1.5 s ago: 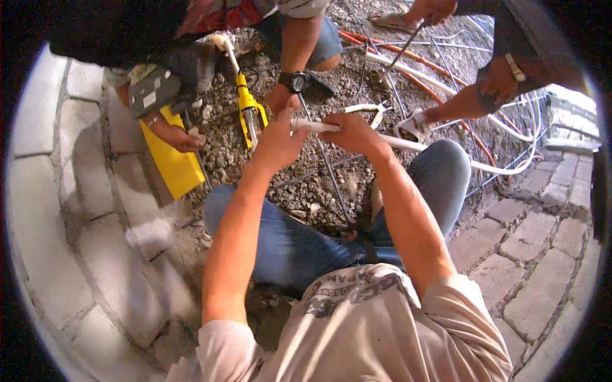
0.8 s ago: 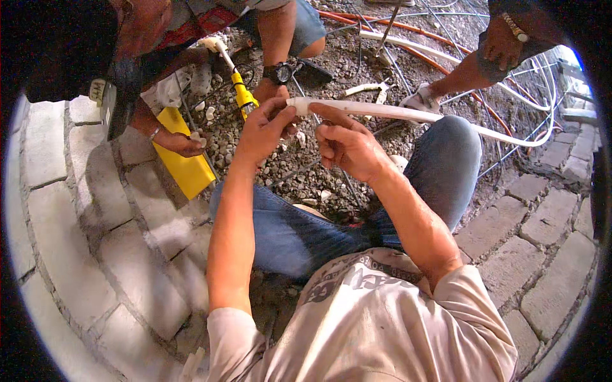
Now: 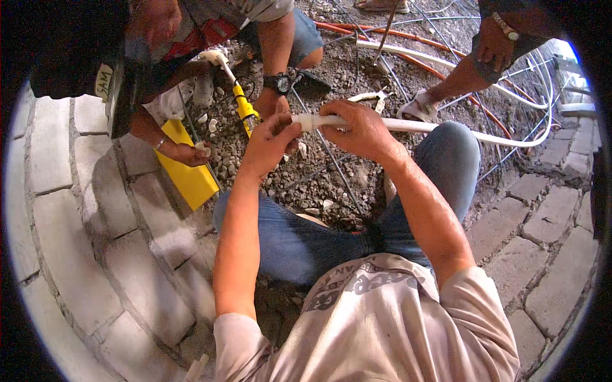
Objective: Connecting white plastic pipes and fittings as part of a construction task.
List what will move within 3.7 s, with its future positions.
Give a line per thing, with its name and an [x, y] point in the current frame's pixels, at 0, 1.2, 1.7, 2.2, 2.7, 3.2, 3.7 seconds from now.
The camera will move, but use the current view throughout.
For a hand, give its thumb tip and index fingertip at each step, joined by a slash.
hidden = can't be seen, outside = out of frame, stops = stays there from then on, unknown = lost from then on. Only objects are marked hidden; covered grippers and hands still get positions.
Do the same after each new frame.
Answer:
long white plastic pipe with end fitting: [406, 125] [416, 122] [435, 120] [426, 123] [427, 120] [423, 123] [404, 142]
left hand: [298, 124]/[299, 123] [307, 125]/[304, 109] [301, 119]/[301, 101] [301, 126]/[302, 109] [273, 159]/[254, 123] [264, 307]/[235, 307] [206, 170]/[194, 153]
right hand: [326, 130]/[325, 114] [333, 129]/[329, 110] [339, 123]/[331, 105] [332, 127]/[323, 106] [331, 122]/[323, 102] [334, 119]/[328, 100] [335, 148]/[330, 136]

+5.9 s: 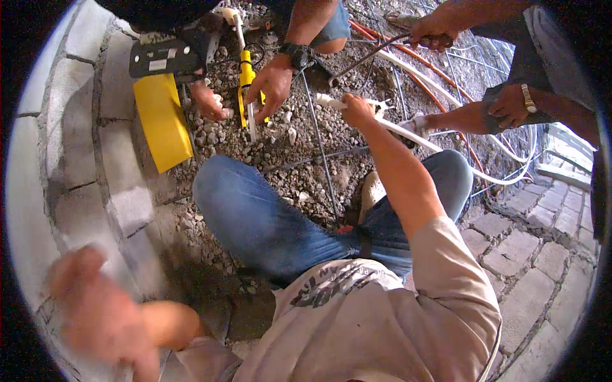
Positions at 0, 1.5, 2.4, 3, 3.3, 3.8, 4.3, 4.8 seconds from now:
long white plastic pipe with end fitting: [406, 134] [404, 134] [349, 127] [403, 141] [402, 143] [398, 133] [398, 134] [412, 131]
left hand: outside/[71, 327] [240, 257]/[212, 223] [240, 253]/[215, 220] [239, 254]/[213, 218] [241, 253]/[212, 218] [240, 253]/[212, 220] [240, 255]/[214, 219] [303, 169]/[283, 134]
right hand: [344, 110]/[342, 101] [340, 114]/[346, 105] [362, 136]/[360, 129] [384, 139]/[382, 129] [387, 143]/[379, 134] [377, 135]/[369, 120] [376, 135]/[370, 122] [382, 121]/[378, 107]

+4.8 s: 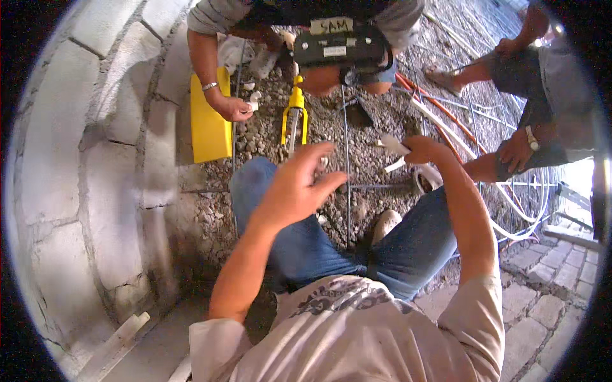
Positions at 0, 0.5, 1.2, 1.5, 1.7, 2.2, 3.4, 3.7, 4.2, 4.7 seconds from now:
long white plastic pipe with end fitting: [430, 175] [428, 134] [497, 196] [491, 191] [487, 186] [492, 194] [446, 210] [453, 212] [459, 213] [356, 173]
left hand: [337, 181]/[327, 150] [411, 122]/[403, 118] [410, 127]/[407, 121] [413, 118]/[409, 112] [414, 115]/[408, 111] [406, 113]/[406, 117] [346, 158]/[342, 164] [350, 161]/[342, 164] [350, 170]/[343, 171] [348, 166]/[340, 167]
right hand: [406, 162]/[404, 150] [427, 144]/[426, 129] [434, 145]/[436, 137] [432, 143]/[437, 139] [433, 141]/[438, 134] [464, 148]/[477, 131] [394, 186]/[390, 181] [391, 193]/[388, 187] [399, 193]/[397, 194] [398, 188]/[396, 189]

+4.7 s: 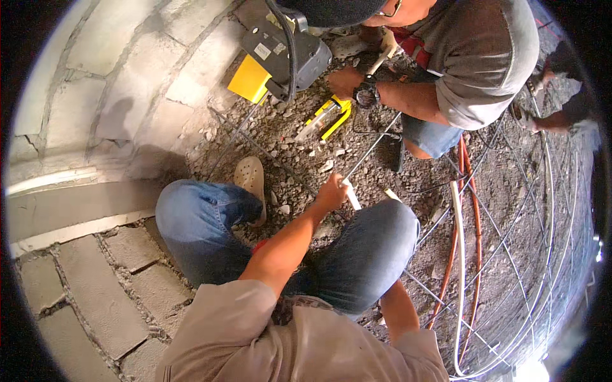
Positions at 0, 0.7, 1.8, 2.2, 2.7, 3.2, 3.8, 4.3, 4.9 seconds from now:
long white plastic pipe with end fitting: [354, 199] [349, 194] [358, 200] [358, 200] [358, 200] [358, 200] [358, 200] [357, 213] [393, 234]
short white pipe with a nail through its end: [377, 64] [377, 64] [361, 63] [356, 59] [372, 53] [368, 95] [360, 152] [347, 176] [347, 153]
left hand: [347, 187]/[341, 182] [332, 181]/[335, 162] [206, 186]/[207, 179] [200, 188]/[201, 182] [196, 187]/[196, 183] [258, 130]/[261, 121] [360, 165]/[351, 155] [349, 180]/[347, 179] [354, 168]/[361, 160]
right hand: [376, 243]/[375, 242] [389, 218]/[388, 215] [364, 89]/[362, 75] [358, 78]/[354, 58] [354, 67]/[354, 57] [351, 96]/[349, 94] [340, 173]/[342, 161] [351, 221]/[362, 208] [387, 240]/[396, 235]

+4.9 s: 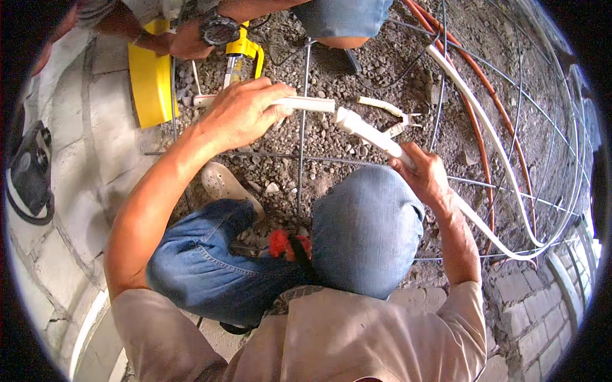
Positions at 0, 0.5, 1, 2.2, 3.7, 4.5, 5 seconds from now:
long white plastic pipe with end fitting: [394, 150] [397, 153] [396, 158] [280, 186] [280, 186] [341, 130] [282, 115]
short white pipe with a nail through its end: [265, 102] [266, 101] [265, 100] [181, 134] [186, 140] [185, 147] [186, 137]
left hand: [287, 110]/[290, 95] [290, 113]/[294, 100] [291, 117]/[297, 101] [197, 138]/[198, 125] [196, 134]/[195, 128] [196, 144]/[194, 135] [197, 135]/[196, 127]
right hand: [391, 161]/[399, 149] [396, 167]/[403, 155] [396, 172]/[402, 159] [214, 147]/[195, 122] outside/[106, 380] [323, 138]/[334, 128] [270, 123]/[278, 110]

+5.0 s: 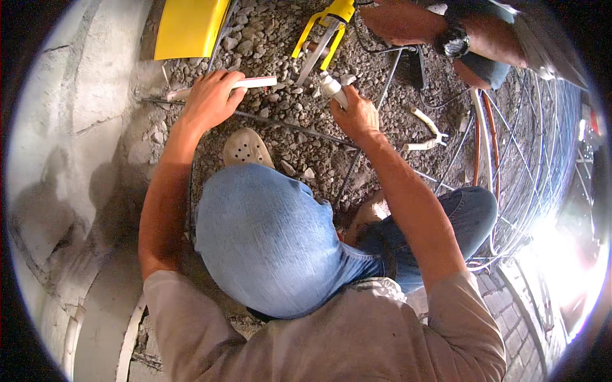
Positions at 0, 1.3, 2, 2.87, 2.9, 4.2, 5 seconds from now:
long white plastic pipe with end fitting: [340, 99] [348, 111] [352, 125] [348, 124] [348, 124] [320, 115] [329, 145]
short white pipe with a nail through its end: [222, 87] [227, 81] [233, 79] [238, 71] [237, 71] [232, 93] [214, 81]
left hand: [240, 89]/[240, 78] [245, 86]/[246, 74] [246, 84]/[251, 72] [249, 78]/[257, 64] [249, 78]/[256, 64] [246, 97]/[251, 85] [217, 91]/[215, 81]
right hand: [333, 103]/[342, 93] [336, 115]/[347, 108] [340, 129]/[352, 127] [338, 128]/[349, 124] [338, 128]/[349, 124] [332, 145]/[331, 134] [333, 155]/[333, 144]

